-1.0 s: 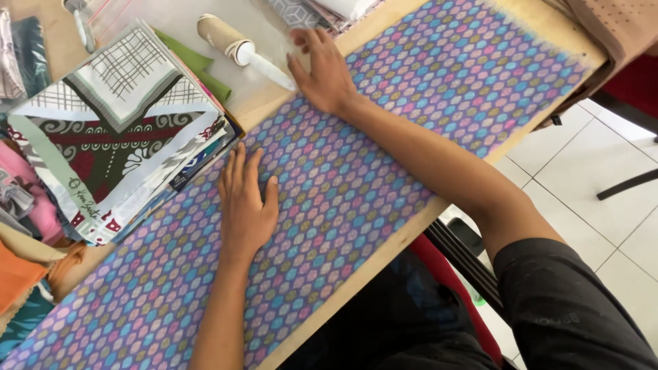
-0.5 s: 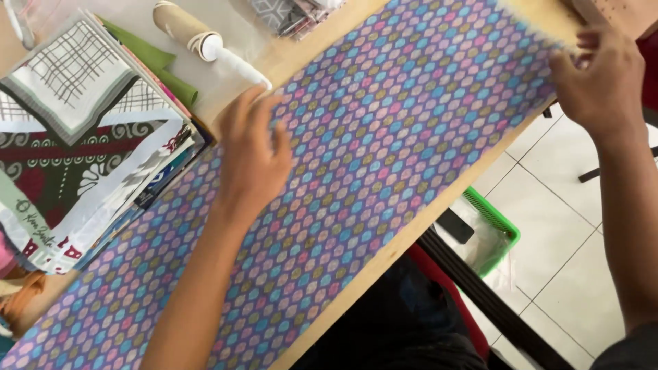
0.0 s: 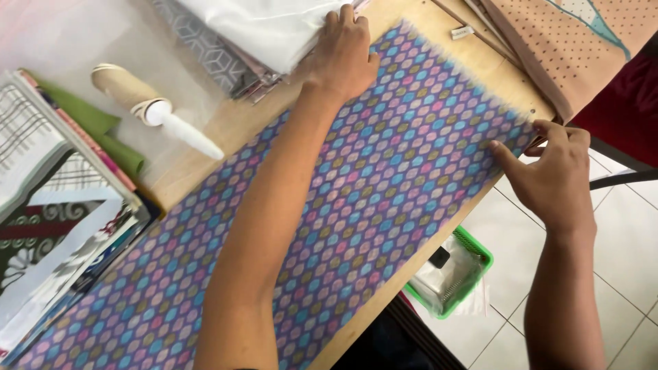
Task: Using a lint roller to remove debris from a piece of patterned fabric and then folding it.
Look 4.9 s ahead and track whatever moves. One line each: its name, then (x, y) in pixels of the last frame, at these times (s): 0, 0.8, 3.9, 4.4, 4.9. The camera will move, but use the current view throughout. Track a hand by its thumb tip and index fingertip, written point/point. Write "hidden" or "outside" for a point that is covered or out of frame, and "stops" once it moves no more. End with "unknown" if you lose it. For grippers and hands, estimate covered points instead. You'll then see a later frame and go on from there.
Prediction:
purple patterned fabric with multicolored ovals: (314, 211) (339, 198) outside (146, 362) (202, 301)
left hand: (375, 52)/(361, 30) (400, 58)/(396, 48) unknown
right hand: (493, 146)/(539, 124) (508, 142)/(534, 126) outside outside outside

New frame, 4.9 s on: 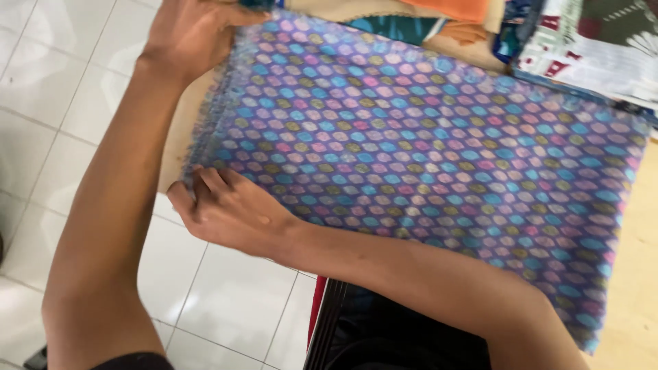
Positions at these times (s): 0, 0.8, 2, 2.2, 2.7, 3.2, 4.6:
purple patterned fabric with multicolored ovals: (422, 159) (481, 186) (473, 192) (465, 199) (491, 190) (522, 194) (540, 173)
right hand: (201, 199)/(197, 198) (616, 364)/outside (650, 123)/outside (636, 125)/outside outside/(656, 131) outside outside

